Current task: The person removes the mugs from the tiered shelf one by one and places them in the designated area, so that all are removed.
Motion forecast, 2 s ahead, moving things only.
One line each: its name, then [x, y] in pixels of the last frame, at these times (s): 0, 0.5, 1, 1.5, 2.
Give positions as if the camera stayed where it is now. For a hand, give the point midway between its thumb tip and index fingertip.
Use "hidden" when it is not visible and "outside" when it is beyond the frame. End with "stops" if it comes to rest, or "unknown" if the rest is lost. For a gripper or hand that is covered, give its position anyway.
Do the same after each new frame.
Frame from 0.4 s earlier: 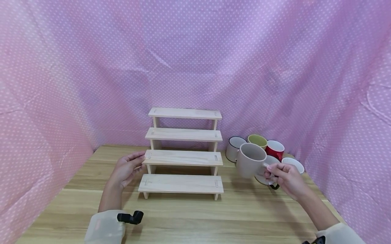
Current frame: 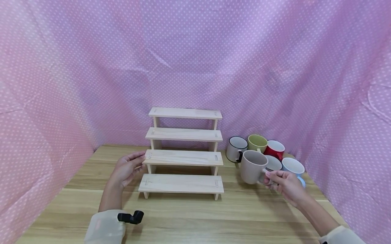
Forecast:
right hand: [265, 178] [257, 181] [252, 181] stops

